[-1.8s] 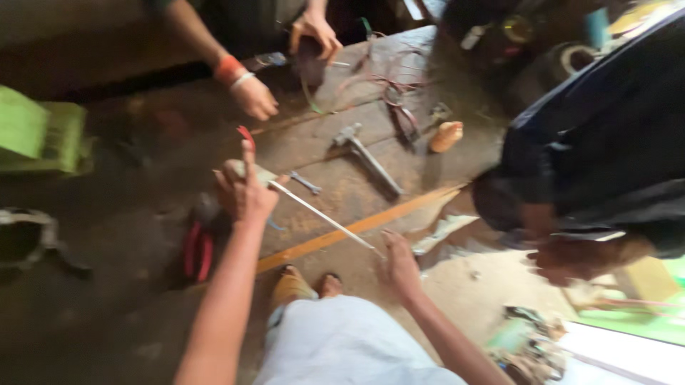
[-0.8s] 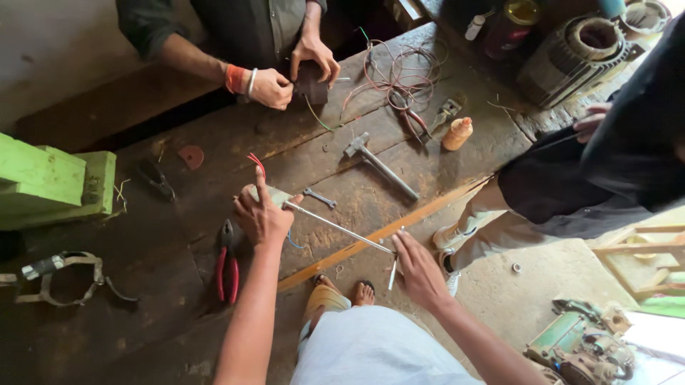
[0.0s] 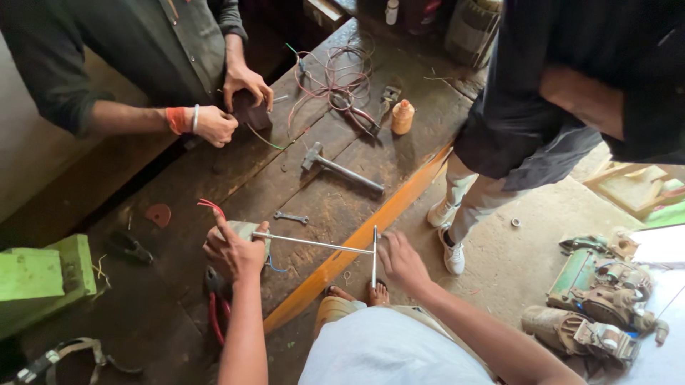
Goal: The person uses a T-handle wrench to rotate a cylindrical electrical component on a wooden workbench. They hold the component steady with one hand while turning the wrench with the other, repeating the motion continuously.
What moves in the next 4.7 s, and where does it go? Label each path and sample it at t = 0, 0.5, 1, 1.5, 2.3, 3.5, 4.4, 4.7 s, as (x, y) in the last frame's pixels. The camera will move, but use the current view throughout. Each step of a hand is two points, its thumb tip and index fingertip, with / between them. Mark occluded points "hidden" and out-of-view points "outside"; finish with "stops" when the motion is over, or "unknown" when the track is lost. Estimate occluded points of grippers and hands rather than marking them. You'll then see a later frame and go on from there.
metal T-handle wrench: (316, 244) (313, 231) (321, 227) (333, 227) (322, 235) (353, 227) (342, 230) (335, 235)
beige cylindrical motor with red wires: (244, 237) (225, 226) (227, 230) (236, 230) (232, 228) (239, 224) stops
left hand: (268, 225)/(213, 210) (260, 218)/(205, 204) (267, 218)/(206, 207) (274, 214)/(214, 203) (273, 219)/(214, 201) (278, 218)/(223, 198) stops
right hand: (381, 245)/(383, 243) (372, 252)/(375, 246) (380, 234)/(382, 229) (383, 238)/(386, 250) (379, 248)/(377, 240) (411, 234)/(409, 257) (397, 235)/(394, 240) (386, 240)/(378, 253)

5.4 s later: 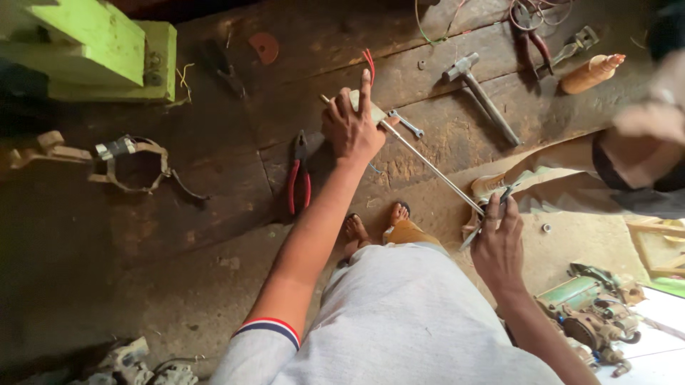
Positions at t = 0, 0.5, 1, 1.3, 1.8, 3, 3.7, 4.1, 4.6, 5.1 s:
metal T-handle wrench: (433, 169) (445, 175) (440, 178) (441, 180) (460, 169) (459, 179) (457, 168) (447, 161) (433, 163) (447, 163)
beige cylindrical motor with red wires: (362, 109) (372, 111) (373, 116) (377, 115) (400, 105) (388, 107) (382, 103) (380, 100) stops
left hand: (399, 120)/(365, 72) (408, 119)/(376, 75) (403, 124)/(373, 79) (405, 123)/(374, 82) (417, 129)/(403, 58) (404, 137)/(372, 82) (406, 127)/(365, 77) (419, 127)/(358, 79) stops
right hand: (478, 228)/(496, 197) (490, 232)/(502, 202) (489, 225)/(489, 225) (499, 220)/(490, 232) (502, 223)/(490, 223) (512, 229)/(506, 221) (506, 215)/(505, 197) (500, 208)/(500, 191) (507, 198)/(493, 202) (499, 212)/(498, 196)

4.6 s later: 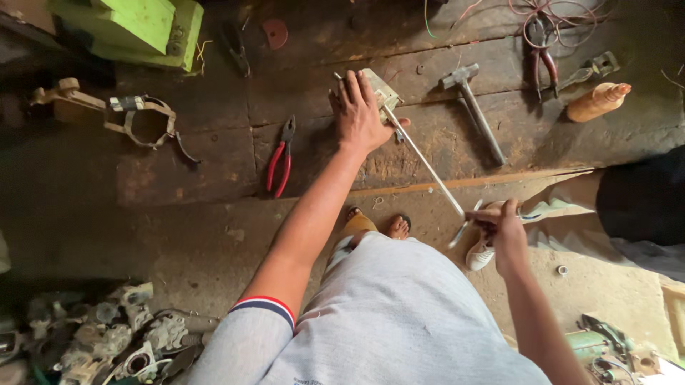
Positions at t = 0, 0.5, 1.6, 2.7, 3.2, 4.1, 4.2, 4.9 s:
right hand: (497, 205)/(484, 209) (478, 214)/(475, 196) (496, 202)/(504, 186) (487, 215)/(490, 202) (483, 218)/(494, 212) (483, 207)/(490, 196) (483, 205)/(475, 205) (491, 218)/(505, 203)

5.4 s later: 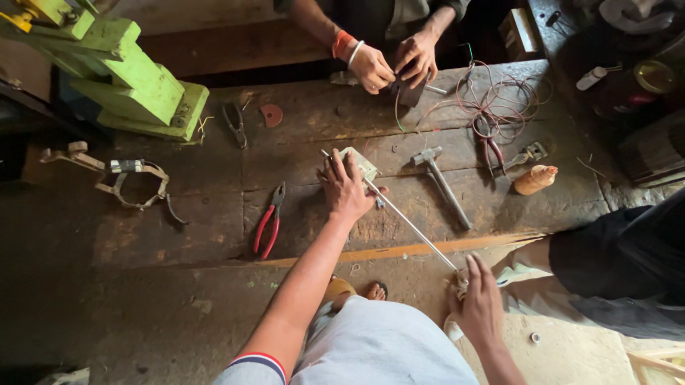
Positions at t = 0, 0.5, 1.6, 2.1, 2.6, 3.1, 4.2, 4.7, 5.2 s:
right hand: (461, 284)/(469, 269) (460, 267)/(462, 268) (465, 270)/(458, 280) (470, 274)/(475, 274) (451, 278)/(476, 265) (447, 273)/(445, 285) (459, 259)/(464, 243) (445, 271)/(452, 258) (454, 271)/(444, 275)

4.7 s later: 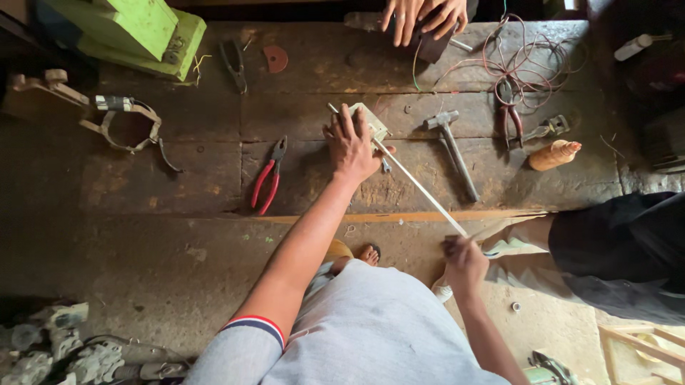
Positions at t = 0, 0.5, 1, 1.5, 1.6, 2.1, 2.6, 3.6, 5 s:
metal T-handle wrench: (421, 188) (420, 190) (410, 191) (418, 189) (418, 192) (412, 194) (416, 190) (423, 191) (435, 187)
beige cylindrical motor with red wires: (364, 124) (362, 126) (362, 124) (366, 122) (364, 123) (365, 125) (366, 121) (370, 122) (380, 126)
left hand: (394, 149)/(357, 105) (395, 150)/(357, 108) (392, 150)/(356, 106) (394, 148)/(358, 106) (394, 148)/(358, 105) (394, 150)/(359, 107) (396, 147)/(361, 105) (400, 147)/(365, 105) (393, 145)/(373, 102)
right hand: (451, 239)/(460, 227) (460, 240)/(448, 242) (449, 235)/(448, 221) (454, 244)/(458, 236) (460, 245)/(464, 240) (459, 252)/(466, 229) (470, 236)/(461, 236) (476, 237)/(462, 236) (456, 253)/(480, 227)

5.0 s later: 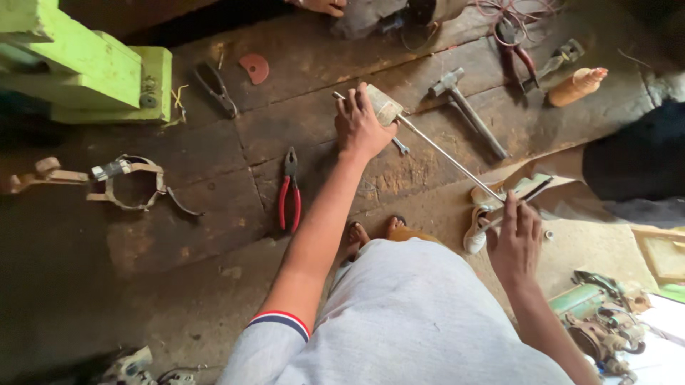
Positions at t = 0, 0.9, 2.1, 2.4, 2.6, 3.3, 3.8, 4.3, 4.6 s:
metal T-handle wrench: (452, 159) (450, 163) (434, 192) (433, 188) (432, 192) (435, 183) (426, 192) (414, 188) (415, 188)
beige cylindrical motor with red wires: (377, 107) (379, 115) (384, 116) (384, 115) (384, 117) (379, 111) (371, 119) (364, 118) (365, 117)
left hand: (395, 123)/(363, 82) (394, 137)/(359, 89) (400, 133)/(365, 85) (402, 132)/(365, 84) (403, 130)/(365, 85) (403, 127)/(351, 84) (381, 146)/(338, 96) (377, 147)/(332, 98) (377, 148)/(331, 99)
right hand: (488, 224)/(510, 193) (495, 206)/(499, 198) (476, 225)/(478, 214) (483, 222)/(481, 210) (476, 225)/(475, 214) (494, 222)/(485, 209) (479, 225)/(477, 209) (471, 213)/(465, 206) (472, 221)/(467, 219)

